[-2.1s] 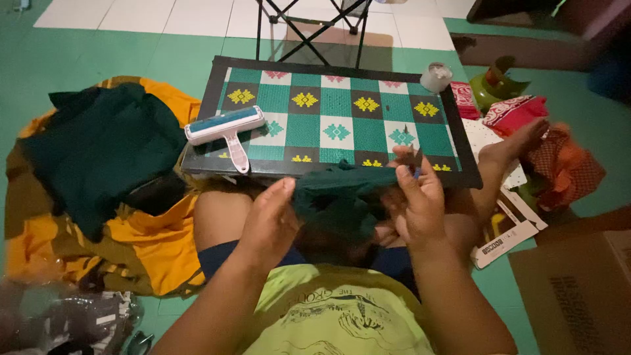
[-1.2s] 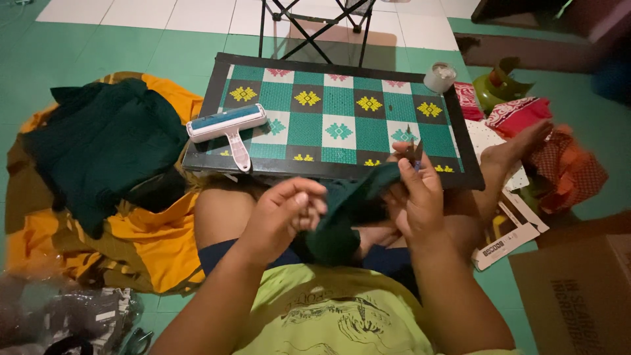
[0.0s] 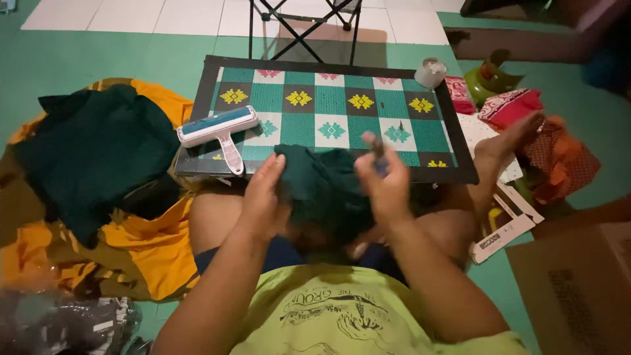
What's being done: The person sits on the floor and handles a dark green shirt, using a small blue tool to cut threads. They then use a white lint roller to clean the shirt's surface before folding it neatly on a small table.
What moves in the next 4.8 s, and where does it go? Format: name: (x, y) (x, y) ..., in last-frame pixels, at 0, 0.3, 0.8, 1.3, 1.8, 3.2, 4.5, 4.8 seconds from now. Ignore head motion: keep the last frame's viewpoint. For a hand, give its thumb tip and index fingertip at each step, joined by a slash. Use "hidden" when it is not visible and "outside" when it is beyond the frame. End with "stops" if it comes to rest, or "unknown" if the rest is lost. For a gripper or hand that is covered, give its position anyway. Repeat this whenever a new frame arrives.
dark green shirt: (323, 189) (318, 186) (340, 187) (346, 183) (332, 192) (335, 226) (334, 224) (331, 222)
small blue thread snips: (380, 160) (360, 176) (391, 141) (407, 142) (403, 150) (362, 187) (378, 180) (369, 187)
left hand: (286, 162)/(294, 156) (281, 148)/(289, 163) (327, 215)/(317, 191) (340, 237)/(335, 198) (295, 163)/(295, 169) (320, 185)/(324, 182) (327, 194)/(326, 201) (314, 181)/(319, 180)
right hand: (357, 162)/(365, 140) (339, 183)/(343, 155) (375, 151)/(379, 129) (390, 146)/(396, 128) (381, 148)/(389, 140) (344, 189)/(346, 189) (367, 189)/(366, 171) (345, 196)/(354, 175)

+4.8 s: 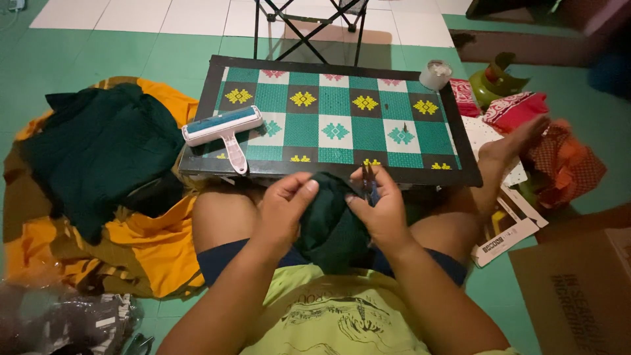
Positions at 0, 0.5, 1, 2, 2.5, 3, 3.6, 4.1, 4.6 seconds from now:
dark green shirt: (332, 223) (332, 215) (333, 232) (331, 215) (332, 199) (329, 193) (334, 226) (281, 179) (261, 177)
small blue thread snips: (371, 187) (380, 184) (362, 183) (404, 162) (408, 166) (407, 164) (373, 181) (366, 183) (313, 191)
left hand: (316, 181)/(321, 180) (306, 178)/(314, 175) (329, 204)/(327, 183) (280, 176)/(290, 179) (284, 176)/(285, 161) (272, 170)/(274, 151) (333, 203)/(335, 190) (251, 142)/(253, 146) (180, 145)/(220, 161)
right hand: (347, 196)/(356, 175) (354, 183)/(361, 174) (334, 186)/(338, 172) (387, 168)/(390, 153) (402, 171)/(395, 156) (394, 167)/(400, 174) (356, 194)/(351, 167) (356, 186)/(349, 168) (303, 200)/(295, 179)

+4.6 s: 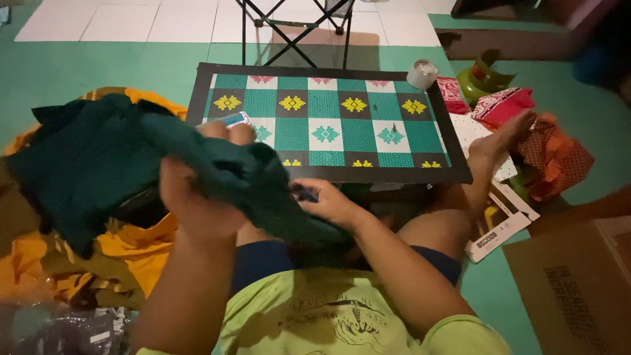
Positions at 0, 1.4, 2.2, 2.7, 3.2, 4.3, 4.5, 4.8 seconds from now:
dark green shirt: (251, 182) (319, 242) (310, 216) (298, 210) (302, 181) (294, 172) (312, 179) (288, 178)
small blue thread snips: (306, 194) (332, 192) (366, 166) (341, 182) (406, 126) (372, 161) (381, 145) (373, 142)
left hand: (164, 154)/(206, 169) (322, 224)/(323, 223) (303, 155)/(310, 166) (264, 117)/(282, 134) (235, 119)/(232, 136) (240, 104)/(240, 93) (274, 132)/(236, 99) (346, 206)/(339, 172)
right hand: (296, 204)/(287, 182) (320, 208)/(306, 180) (346, 165)/(344, 160) (322, 192)/(325, 179) (379, 131)/(380, 122) (353, 170)/(353, 151) (370, 150)/(366, 135) (361, 148)/(355, 137)

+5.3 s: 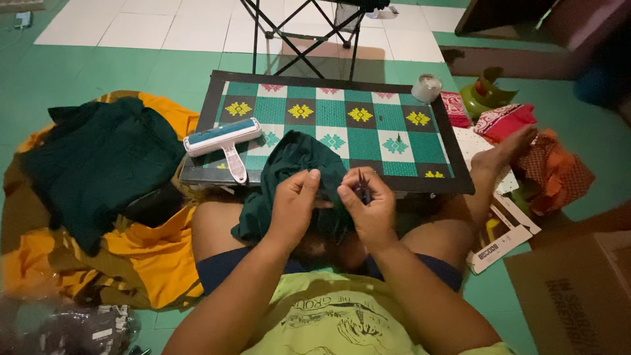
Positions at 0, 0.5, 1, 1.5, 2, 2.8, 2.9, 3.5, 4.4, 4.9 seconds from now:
dark green shirt: (296, 177) (297, 178) (311, 189) (312, 190) (306, 188) (306, 184) (310, 184) (319, 186) (321, 176) (331, 179)
small blue thread snips: (364, 189) (366, 181) (382, 170) (391, 172) (398, 163) (402, 166) (405, 168) (405, 169) (381, 146) hidden
left hand: (313, 174)/(324, 186) (320, 180)/(321, 190) (298, 172)/(305, 173) (298, 182)/(300, 175) (333, 219)/(334, 227) (298, 184)/(304, 186) (284, 171)/(301, 166) (267, 176)/(286, 153) (317, 206)/(285, 163) (262, 154)/(261, 143)
right hand: (337, 186)/(344, 186) (352, 178)/(350, 179) (372, 177)/(364, 166) (372, 185)/(371, 160) (382, 170)/(382, 144) (389, 173)/(390, 154) (390, 176)/(394, 151) (396, 170)/(401, 164) (371, 150)/(368, 152) (451, 107)/(447, 117)

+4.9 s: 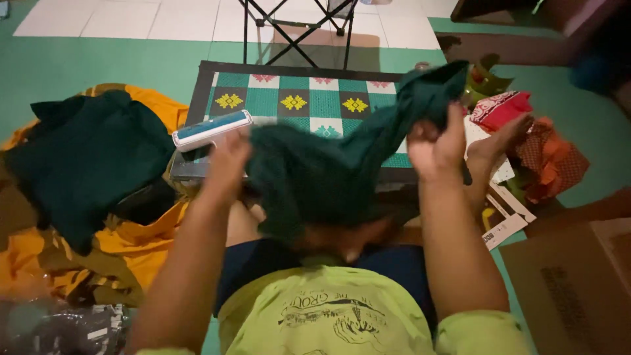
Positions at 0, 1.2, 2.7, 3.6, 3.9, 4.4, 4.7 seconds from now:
dark green shirt: (325, 173) (312, 132) (313, 123) (314, 126) stops
left hand: (253, 148)/(252, 137) (291, 199)/(284, 198) (320, 207)/(311, 184) (314, 212)/(314, 199) (309, 206)/(306, 207) (284, 190)/(284, 191) (291, 189)/(292, 186)
right hand: (448, 96)/(444, 107) (413, 145)/(427, 140) (315, 199)/(308, 194) (321, 198)/(313, 209) (313, 215)/(307, 203) (324, 185)/(316, 185) (324, 182)/(317, 185)

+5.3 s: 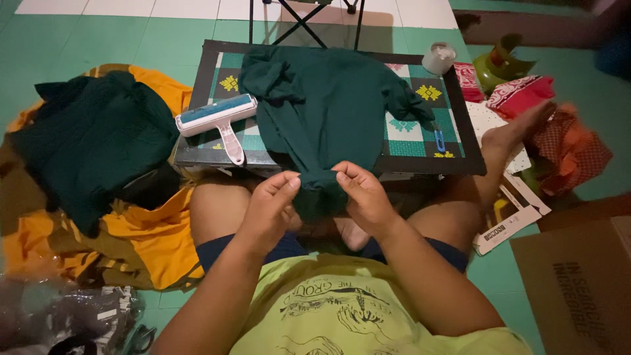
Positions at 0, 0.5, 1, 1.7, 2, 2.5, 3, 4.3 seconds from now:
dark green shirt: (321, 118) (321, 121) (314, 134) stops
left hand: (297, 185)/(305, 184) (269, 155)/(274, 159) (183, 140)/(195, 135) (142, 147)/(155, 139) (138, 148)/(150, 139) (136, 147)/(150, 141) (125, 153)/(135, 131) (124, 159)/(137, 138)
right hand: (337, 174)/(329, 177) (328, 186)/(329, 173) (366, 187)/(369, 182) (406, 159)/(405, 153) (416, 151)/(415, 147) (441, 141)/(440, 146) (425, 154)/(423, 146) (412, 155)/(408, 150)

